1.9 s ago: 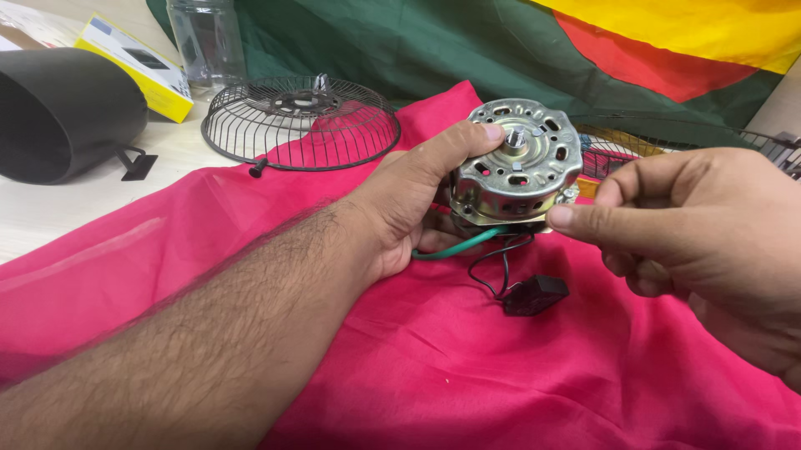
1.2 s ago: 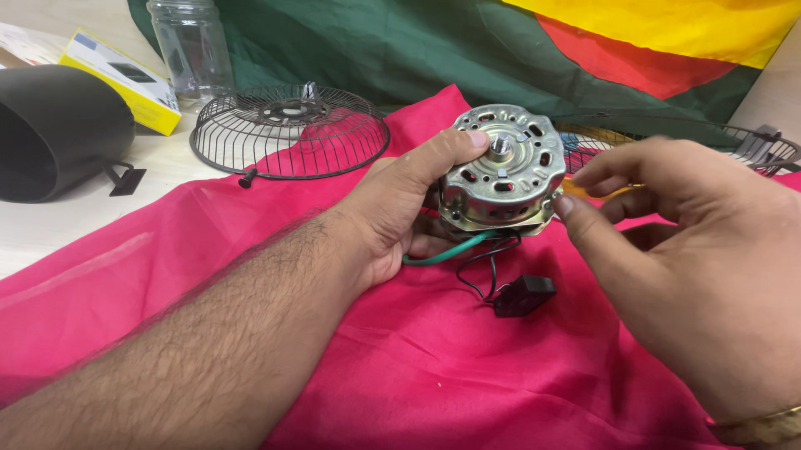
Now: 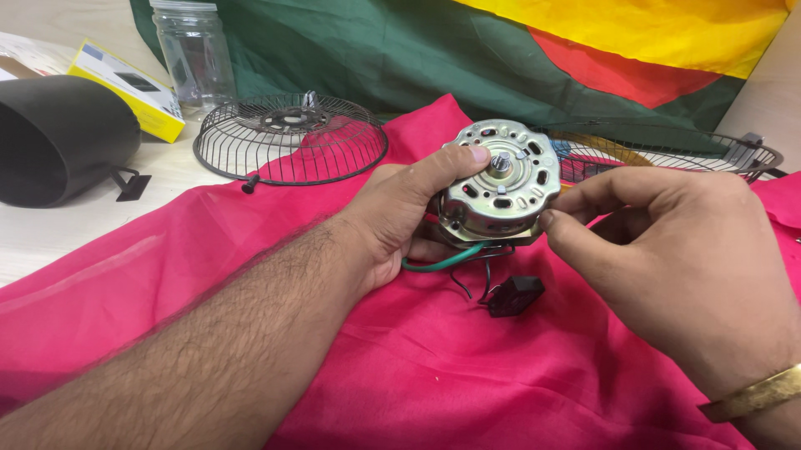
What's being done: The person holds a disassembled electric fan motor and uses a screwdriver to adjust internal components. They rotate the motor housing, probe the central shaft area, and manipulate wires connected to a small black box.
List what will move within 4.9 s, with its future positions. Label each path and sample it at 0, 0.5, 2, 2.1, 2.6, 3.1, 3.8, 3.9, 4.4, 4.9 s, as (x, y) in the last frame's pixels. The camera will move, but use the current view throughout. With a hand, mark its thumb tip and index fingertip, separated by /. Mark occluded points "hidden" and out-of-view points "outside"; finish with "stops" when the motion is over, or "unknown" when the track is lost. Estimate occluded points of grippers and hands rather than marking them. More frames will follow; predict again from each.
metal fan motor with wired black capacitor: (498, 185) (429, 139) (435, 118) (436, 118) (435, 122) (442, 125) (453, 130) stops
left hand: (476, 152)/(485, 189) (379, 105)/(436, 156) (361, 93)/(449, 154) (365, 94)/(451, 155) (376, 108)/(440, 156) (412, 120)/(430, 117) (435, 146)/(447, 120) (432, 144)/(442, 119) (446, 154)/(447, 105) (453, 161)/(453, 109)
right hand: (559, 222)/(570, 212) (530, 263)/(542, 232) (499, 115)/(498, 88) (501, 113)/(499, 90) (497, 123)/(503, 108) (519, 121)/(503, 107) (525, 114)/(519, 123) (525, 117)/(519, 126) (540, 111)/(523, 129) (539, 113)/(518, 137)

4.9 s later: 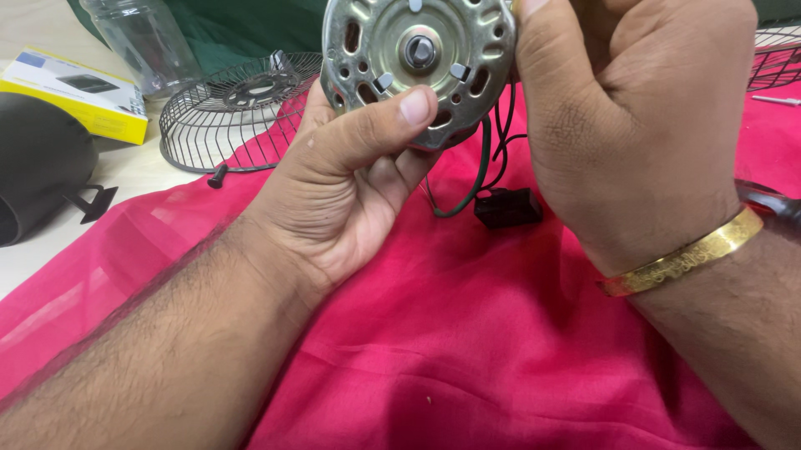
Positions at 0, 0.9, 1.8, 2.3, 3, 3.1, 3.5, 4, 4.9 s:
metal fan motor with wired black capacitor: (419, 63) (399, 72) (422, 83) (420, 79) stops
small metal screw: hidden (552, 1) hidden hidden hidden hidden hidden (568, 1) (496, 38)
left hand: (423, 100)/(421, 27) (398, 95)/(425, 58) (414, 70)/(443, 45) (421, 83)/(447, 56) (428, 92)/(449, 57) (426, 87)/(451, 57) (433, 89)/(450, 61) (422, 84)/(432, 68) (432, 87)/(435, 60)
right hand: outside/(514, 43) outside/(569, 11) (471, 34)/(431, 67) (471, 26)/(432, 67) (471, 34)/(436, 71) (469, 30)/(434, 68) (464, 32)/(429, 74) (548, 15)/outside (514, 43)/(504, 28)

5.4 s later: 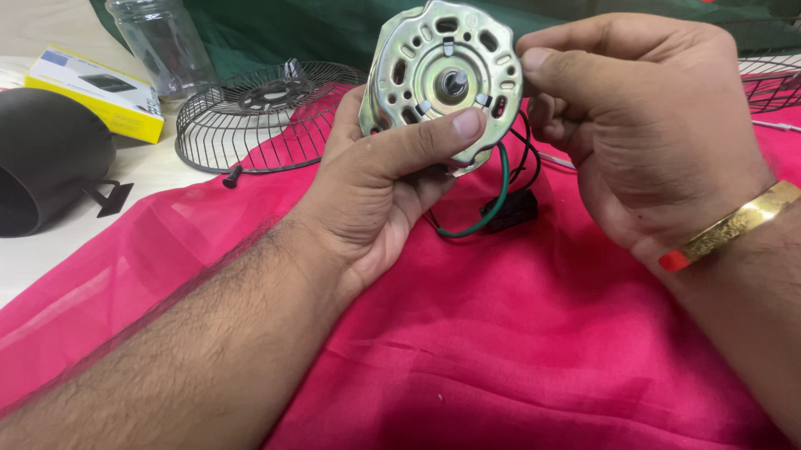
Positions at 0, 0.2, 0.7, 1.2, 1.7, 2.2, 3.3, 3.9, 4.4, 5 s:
metal fan motor with wired black capacitor: (444, 90) (445, 85) (450, 74) (481, 57) (451, 57) (536, 72) (664, 134) (651, 130) (658, 126) (603, 118)
left hand: (468, 117)/(442, 67) (468, 127)/(437, 64) (468, 158)/(423, 15) (497, 162)/(460, 53) (462, 147)/(360, 8) (482, 101)/outside (562, 133)/(601, 28) (565, 130)/(607, 14) (575, 125)/outside (560, 180)/(565, 55)
right hand: (540, 60)/(530, 50) (545, 43)/(545, 55) (580, 42)/(587, 43) (661, 34)/(640, 39) (589, 26)/(581, 40) (641, 11)/outside (790, 95)/(692, 77) (780, 102)/(680, 57) (779, 101)/(671, 29) (701, 118)/(649, 85)

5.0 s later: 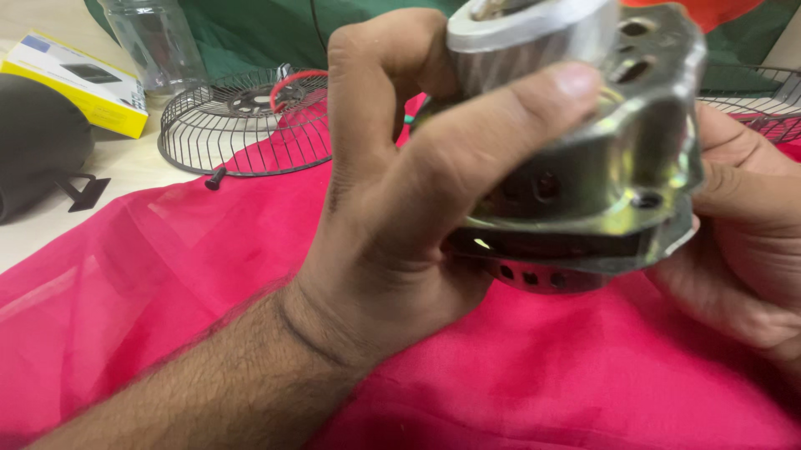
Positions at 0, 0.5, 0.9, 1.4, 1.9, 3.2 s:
metal fan motor with wired black capacitor: (569, 150) (498, 107) (473, 105) (474, 116) (467, 116) (461, 151)
left hand: (533, 200)/(534, 97) (539, 212)/(425, 50) (498, 185)/(418, 59) (499, 194)/(428, 70) (480, 164)/(433, 87) (475, 165)/(469, 150)
right hand: (658, 154)/(617, 119) (632, 100)/(615, 58) (570, 53)/(526, 34) (582, 85)/(552, 58) (592, 78)/(559, 63) unknown

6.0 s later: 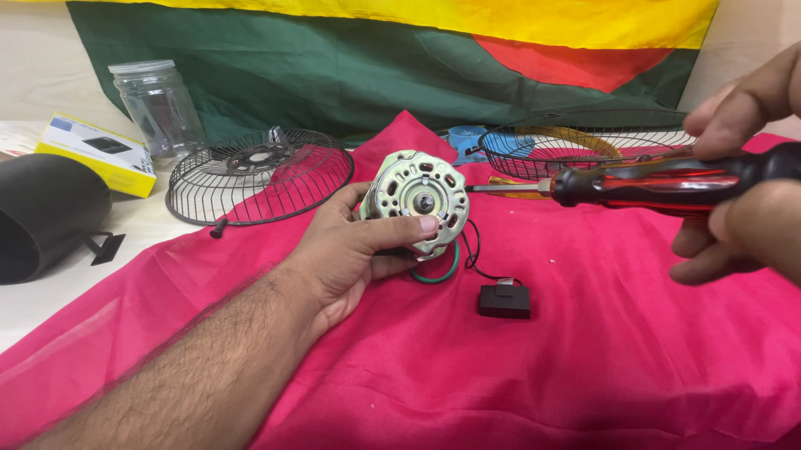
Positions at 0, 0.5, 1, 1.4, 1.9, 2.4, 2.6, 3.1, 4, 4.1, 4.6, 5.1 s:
metal fan motor with wired black capacitor: (418, 204) (422, 206) (422, 205) (382, 180) (366, 168) (362, 175) (362, 180) (387, 189) (397, 196) stops
red and black screwdriver: (613, 186) (607, 210) (602, 229) (598, 243) (530, 248) (512, 244) (506, 243) (545, 260) (555, 267) (546, 272) (556, 277) (551, 279)
left hand: (427, 223)/(401, 187) (436, 240)/(397, 178) (435, 243)/(396, 178) (420, 236)/(339, 137) (408, 217)/(319, 129) (397, 221)/(320, 144) (396, 223)/(325, 148) (415, 239)/(354, 154) (417, 248)/(364, 153) stops

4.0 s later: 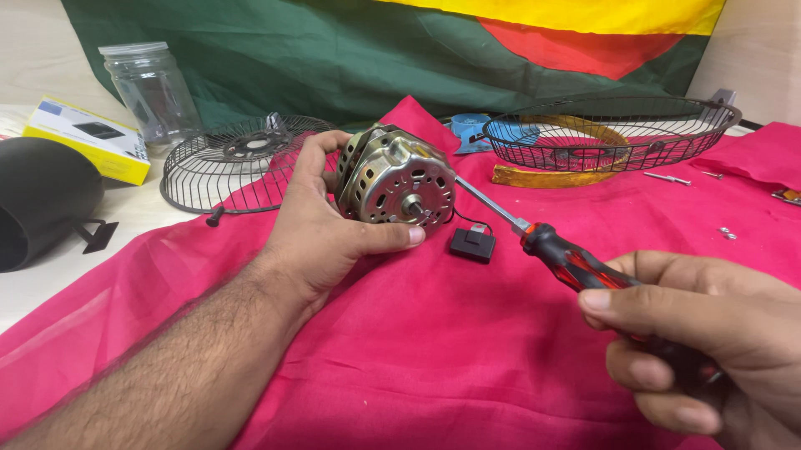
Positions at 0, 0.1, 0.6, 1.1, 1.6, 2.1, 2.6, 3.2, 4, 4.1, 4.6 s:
metal fan motor with wired black capacitor: (396, 183) (396, 182) (398, 181) (399, 178) (398, 181) (384, 180) (395, 189) (369, 174) (391, 176) (401, 176) (402, 180)
red and black screwdriver: (557, 255) (547, 261) (559, 264) (553, 267) (567, 258) (584, 196) (533, 117) (436, 49) (586, 177) (589, 201) (588, 250)
left hand: (417, 235)/(362, 138) (418, 235)/(363, 137) (419, 237)/(362, 136) (419, 234)/(358, 133) (419, 236)/(361, 137) (369, 162)/(389, 171) (375, 158)/(401, 180) (338, 127)/(383, 157) (391, 138)/(399, 163) (415, 139)/(418, 167) (425, 132)/(424, 171)
right hand: (606, 290)/(589, 316) (599, 301)/(601, 322) (604, 263)/(584, 318) (589, 293)/(591, 321) (627, 241)/(592, 304) (619, 219)/(633, 153) (601, 67)/(595, 25) (451, 2)/(450, 3) (647, 158)/(651, 133) (645, 202)/(642, 180) (642, 271)/(626, 246)

